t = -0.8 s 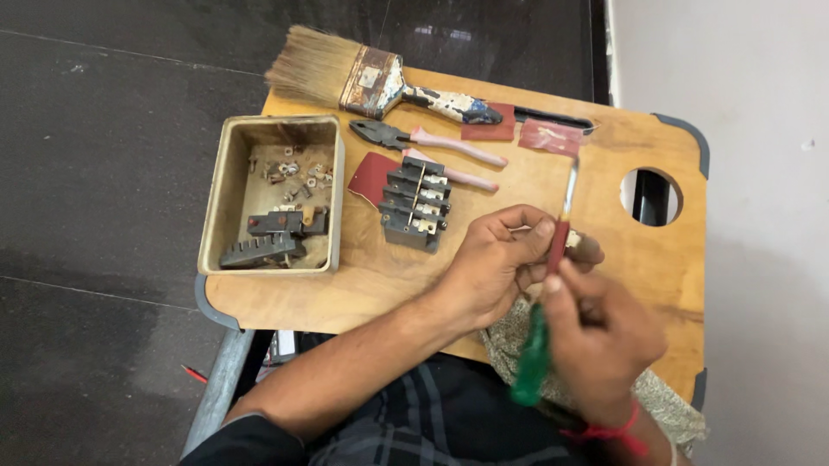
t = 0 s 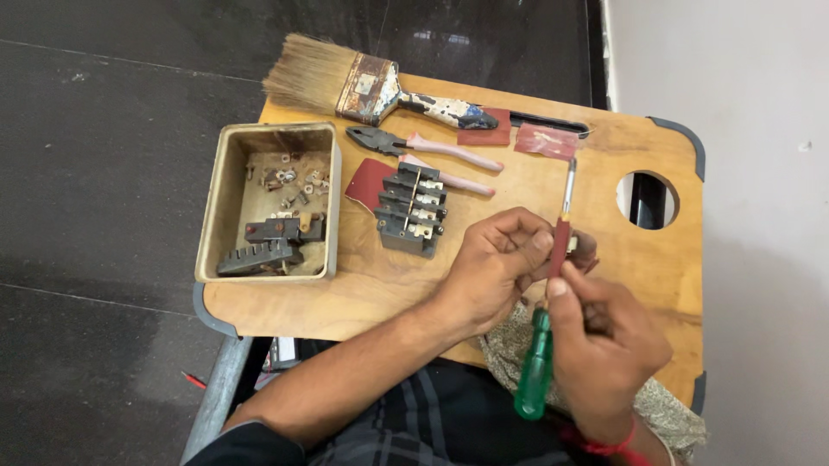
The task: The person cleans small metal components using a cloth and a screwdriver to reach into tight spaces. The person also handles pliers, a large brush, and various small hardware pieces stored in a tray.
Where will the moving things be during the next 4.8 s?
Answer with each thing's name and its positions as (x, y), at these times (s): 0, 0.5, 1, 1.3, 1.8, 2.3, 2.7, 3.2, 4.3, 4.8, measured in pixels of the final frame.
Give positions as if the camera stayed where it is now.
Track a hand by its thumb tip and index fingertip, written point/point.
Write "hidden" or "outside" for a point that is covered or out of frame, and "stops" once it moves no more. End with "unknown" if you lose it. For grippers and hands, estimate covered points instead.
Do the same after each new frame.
green-handled screwdriver with red sandpaper-wrapped shaft: (553, 278) (562, 267) (563, 263) (556, 257) (566, 258) (569, 256) (622, 250) (565, 272) (569, 278) (566, 280)
small metal contact piece: (570, 243) (553, 240) (550, 243) (549, 244) (554, 247) (556, 247) (554, 237) (553, 238) (559, 245) (561, 243)
left hand: (547, 237)/(557, 243) (548, 232)/(557, 237) (536, 230)/(547, 237) (546, 231)/(562, 241) (545, 235)/(555, 239) (549, 235)/(558, 240) (530, 225)/(548, 231) (536, 231)/(552, 241) (545, 252)/(553, 232) (549, 246)/(574, 242)
right hand: (565, 273)/(573, 263) (567, 267)/(577, 260) (565, 260)/(577, 252) (551, 271)/(561, 262) (560, 268)/(567, 268) (566, 263)/(577, 258) (631, 241)/(628, 233) (571, 276)/(580, 265) (579, 279)/(585, 269) (573, 284)/(584, 275)

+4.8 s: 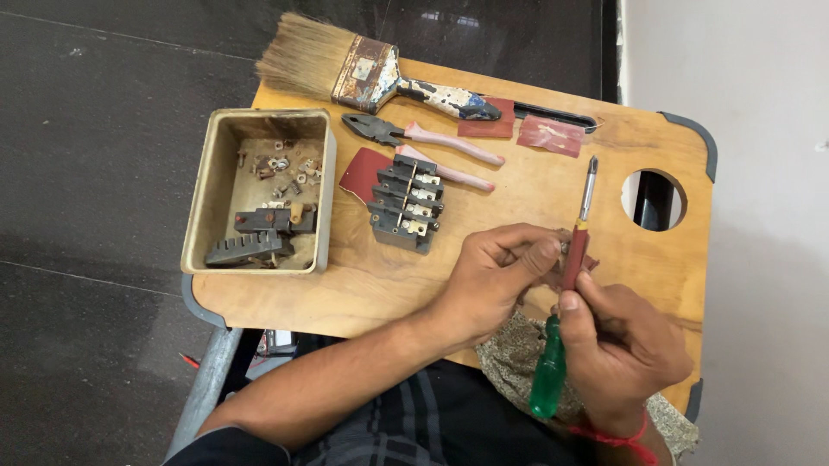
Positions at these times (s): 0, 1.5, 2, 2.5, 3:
green-handled screwdriver with red sandpaper-wrapped shaft: (569, 285) (583, 257) (582, 285) (561, 281) (565, 249)
left hand: (552, 249)/(579, 244) (553, 266)/(565, 251) (549, 258)/(562, 248) (543, 256)/(552, 243) (544, 261)/(551, 263)
right hand: (576, 289)/(588, 280) (590, 257)/(600, 247) (593, 283)/(596, 275) (567, 282)/(580, 277) (566, 253)/(579, 250)

